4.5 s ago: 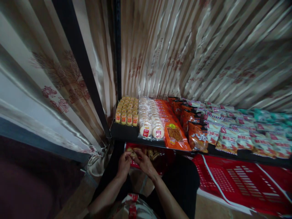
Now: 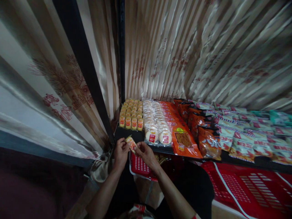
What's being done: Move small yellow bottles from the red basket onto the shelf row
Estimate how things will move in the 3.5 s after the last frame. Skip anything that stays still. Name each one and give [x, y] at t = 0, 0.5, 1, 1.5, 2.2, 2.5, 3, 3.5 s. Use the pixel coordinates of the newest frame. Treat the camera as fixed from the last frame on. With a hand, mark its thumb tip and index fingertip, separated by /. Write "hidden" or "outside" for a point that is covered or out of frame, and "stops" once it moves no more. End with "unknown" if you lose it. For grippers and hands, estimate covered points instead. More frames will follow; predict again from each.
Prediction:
small yellow snack pack with red label: [131, 144] [130, 140] [126, 133] [122, 126] stops
left hand: [129, 142]/[125, 139] [127, 140]/[125, 136] [125, 137]/[124, 131] [123, 130]/[120, 126] [123, 133]/[122, 128] [122, 133]/[122, 128] [123, 135]/[124, 129] [129, 147]/[129, 140]
right hand: [135, 147]/[136, 149] [132, 145]/[134, 144] [128, 137]/[128, 136] [125, 132]/[125, 130] [124, 130]/[124, 129] [124, 130]/[124, 129] [125, 131]/[125, 130] [130, 142]/[129, 142]

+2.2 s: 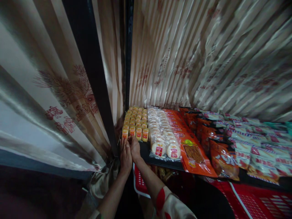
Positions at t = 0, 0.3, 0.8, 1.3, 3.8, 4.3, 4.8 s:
left hand: [127, 145]/[126, 139] [126, 145]/[126, 139] [127, 148]/[128, 140] [134, 162]/[134, 153] [149, 168]/[151, 169] unknown
right hand: [128, 141]/[128, 140] [128, 141]/[128, 140] [130, 143]/[129, 141] [135, 156]/[134, 155] [153, 171]/[150, 169] [151, 174]/[148, 167] unknown

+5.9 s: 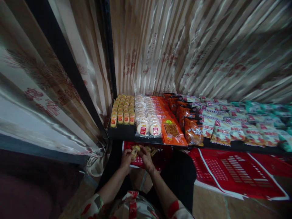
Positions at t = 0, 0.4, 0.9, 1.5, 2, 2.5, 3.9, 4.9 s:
small yellow snack pack with red label: [135, 151] [133, 153] [133, 155] [132, 154] [130, 152] [128, 149] [124, 135] [119, 122]
left hand: [134, 152]/[132, 152] [133, 151]/[131, 152] [130, 156]/[131, 153] [128, 156]/[129, 152] [126, 152]/[128, 151] [129, 153]/[129, 151] [122, 139]/[122, 136] [118, 130]/[118, 125]
right hand: [138, 151]/[138, 146] [136, 151]/[136, 146] [136, 150]/[136, 147] [133, 150]/[134, 146] [131, 148]/[132, 145] [129, 145]/[130, 144] [126, 140]/[125, 139] [122, 126]/[122, 125]

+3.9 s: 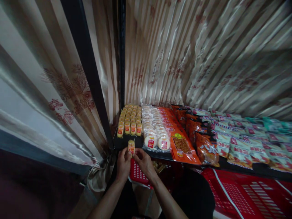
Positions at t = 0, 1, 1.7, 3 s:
small yellow snack pack with red label: [131, 147] [127, 132] stops
left hand: [129, 152]/[129, 148] [125, 141]/[125, 136] [125, 140]/[125, 135] [126, 149]/[130, 145]
right hand: [133, 153]/[132, 152] [129, 137]/[129, 135] [129, 136]/[130, 135] [132, 144]/[129, 144]

